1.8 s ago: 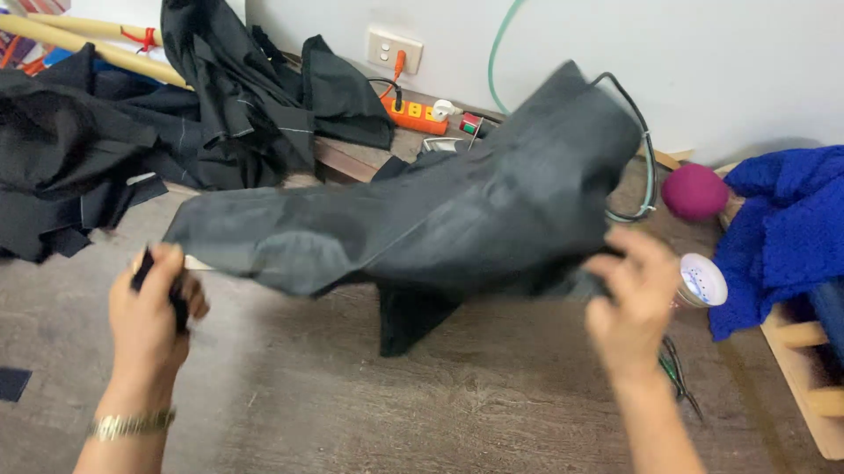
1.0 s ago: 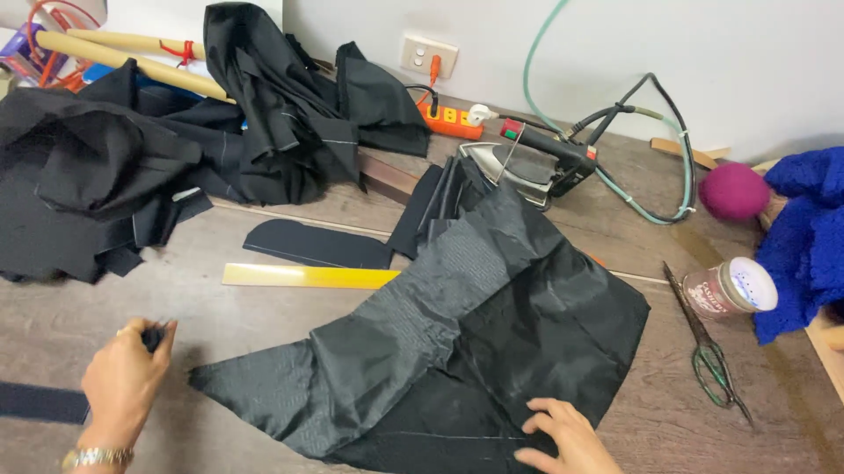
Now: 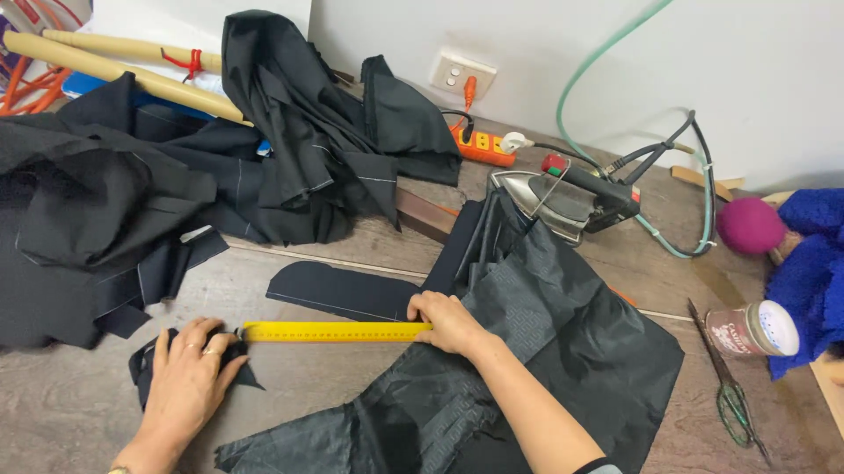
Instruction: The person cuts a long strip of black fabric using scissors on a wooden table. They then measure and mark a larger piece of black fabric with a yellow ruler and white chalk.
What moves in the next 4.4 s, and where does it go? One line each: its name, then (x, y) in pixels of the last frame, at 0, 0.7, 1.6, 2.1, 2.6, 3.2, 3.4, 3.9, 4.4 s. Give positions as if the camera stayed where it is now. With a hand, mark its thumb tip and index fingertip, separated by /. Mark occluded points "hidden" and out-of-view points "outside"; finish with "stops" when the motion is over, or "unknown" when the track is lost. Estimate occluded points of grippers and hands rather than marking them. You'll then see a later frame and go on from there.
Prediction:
large shiny black fabric piece: (514, 355) (514, 355) (494, 386) (500, 392) stops
bunch of dark fabric scraps: (187, 362) (188, 384) stops
yellow ruler: (382, 332) (359, 422) outside outside outside outside outside outside outside
left hand: (243, 362)/(229, 339) (255, 423)/(233, 413) outside/(288, 452) outside outside outside outside outside outside
right hand: (416, 338)/(413, 324) (342, 323)/(334, 313) (567, 444)/(554, 428) (577, 455)/(558, 453) (570, 457)/(557, 463) (581, 468)/outside (580, 466)/outside (578, 463)/outside (597, 450)/(585, 458)

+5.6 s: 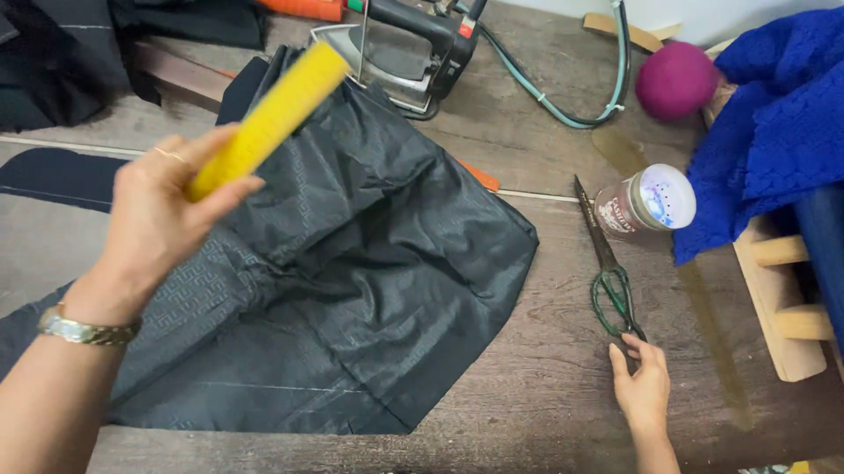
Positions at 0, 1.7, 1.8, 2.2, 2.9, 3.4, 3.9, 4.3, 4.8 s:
yellow ruler: (244, 147) hidden (155, 431) (185, 416) (149, 377) (268, 444) (280, 431) (286, 419) (288, 422)
white chalk piece: hidden (655, 187) (642, 209) (506, 342) (379, 417) (477, 446) (489, 443) (491, 428) (490, 426)
right hand: (615, 349)/(624, 337) (644, 196)/(661, 188) (639, 212)/(652, 200) (509, 343)/(505, 331) (385, 423)/(384, 422) (477, 453)/(479, 455) (489, 447)/(489, 450) (491, 434)/(492, 438) (491, 430)/(489, 428)

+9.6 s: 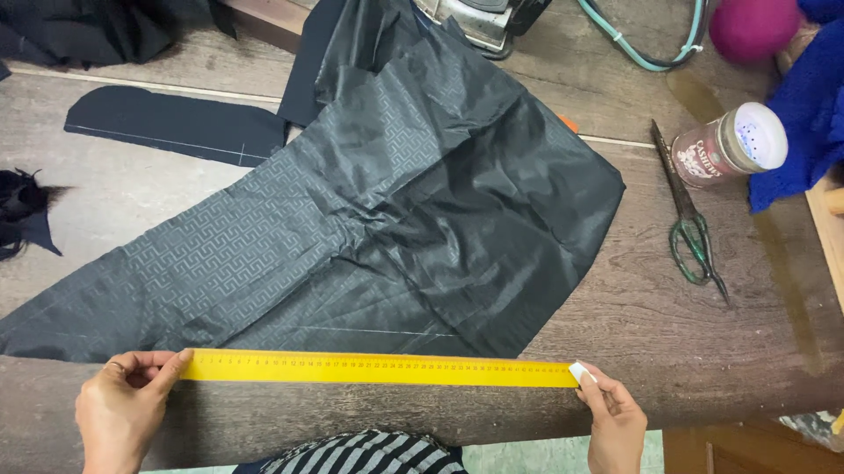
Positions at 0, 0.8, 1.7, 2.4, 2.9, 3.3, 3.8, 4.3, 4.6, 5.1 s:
yellow ruler: (381, 370) (374, 368) (373, 369) (377, 369) (390, 367) (389, 367) (417, 346) (414, 347) stops
white chalk piece: (580, 373) (478, 354) (488, 356) (589, 364) (589, 371) (596, 372) (615, 350) stops
left hand: (185, 353)/(175, 367) (447, 422)/(452, 406) (458, 419)/(474, 391) (317, 362)/(323, 348) (187, 367)/(182, 371) (179, 361)/(175, 372) (217, 337)/(214, 352) stops
right hand: (586, 375)/(582, 380) (481, 356)/(475, 351) (493, 357)/(495, 367) (594, 368)/(593, 369) (598, 371)/(596, 378) (604, 372)/(600, 375) (623, 351)/(623, 356) (620, 352)/(617, 359) stops

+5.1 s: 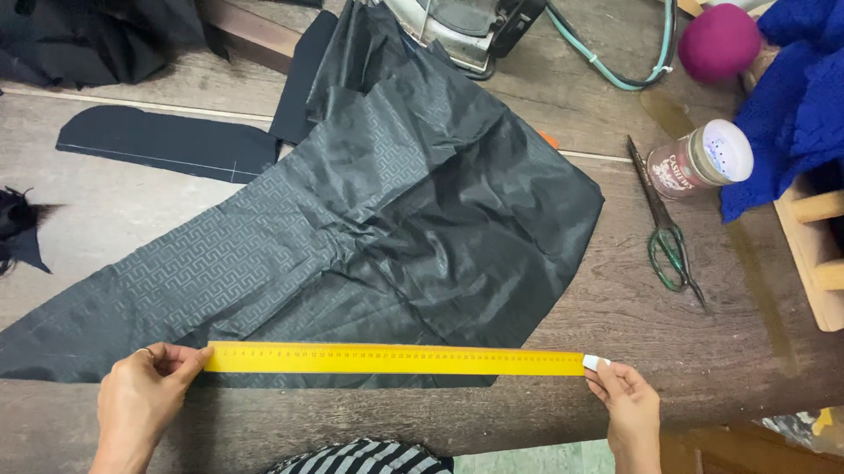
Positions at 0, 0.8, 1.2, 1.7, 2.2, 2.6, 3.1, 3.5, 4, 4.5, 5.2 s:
yellow ruler: (397, 359) (390, 361) (391, 360) (394, 360) (405, 360) (405, 358) (416, 379) (340, 415) (304, 405) (272, 392) (233, 389)
white chalk piece: (593, 362) (465, 344) (449, 344) (524, 345) (529, 352) (509, 336) (500, 338) (483, 355) (472, 346) (491, 353) (469, 383)
left hand: (202, 353)/(199, 370) (434, 410)/(440, 387) (446, 411)/(452, 386) (456, 412)/(466, 389) (412, 369)/(421, 364) (385, 352)/(395, 340) (414, 380)/(394, 375) (336, 411)/(305, 411) (62, 441)/(76, 423) (9, 430)/(2, 421) outside
right hand: (601, 361)/(599, 366) (465, 345)/(466, 349) (451, 344)/(453, 350) (523, 347)/(528, 352) (534, 354)/(531, 356) (516, 338)/(513, 339) (506, 335)/(504, 340) (487, 351)/(492, 359) (473, 339)/(477, 347) (494, 352)/(497, 358) (475, 379)/(475, 391)

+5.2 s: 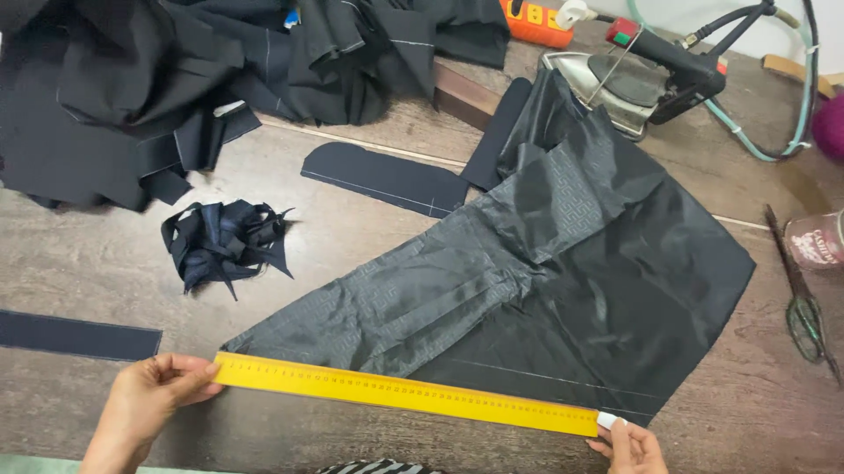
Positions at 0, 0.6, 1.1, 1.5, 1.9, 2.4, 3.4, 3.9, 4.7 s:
yellow ruler: (406, 395) (403, 383) (401, 383) (396, 385) (393, 384) stops
white chalk piece: (609, 421) (601, 416) (600, 417) (600, 418) (598, 415) (597, 414) (595, 413) (595, 413) (527, 376)
left hand: (213, 371)/(211, 369) (214, 346)/(209, 359) (214, 342)/(209, 357) (211, 344)/(205, 361) (209, 345)/(204, 361) (210, 345)/(203, 362) (210, 344)/(204, 361) (212, 342)/(205, 360) (309, 397)/(295, 386)
right hand: (619, 419)/(615, 430) (611, 413)/(608, 423) (613, 414)/(608, 420) (611, 416)/(606, 423) (609, 413)/(605, 419) (610, 410)/(605, 418) (608, 410)/(602, 418) (609, 411)/(602, 418) (530, 383)/(530, 379)

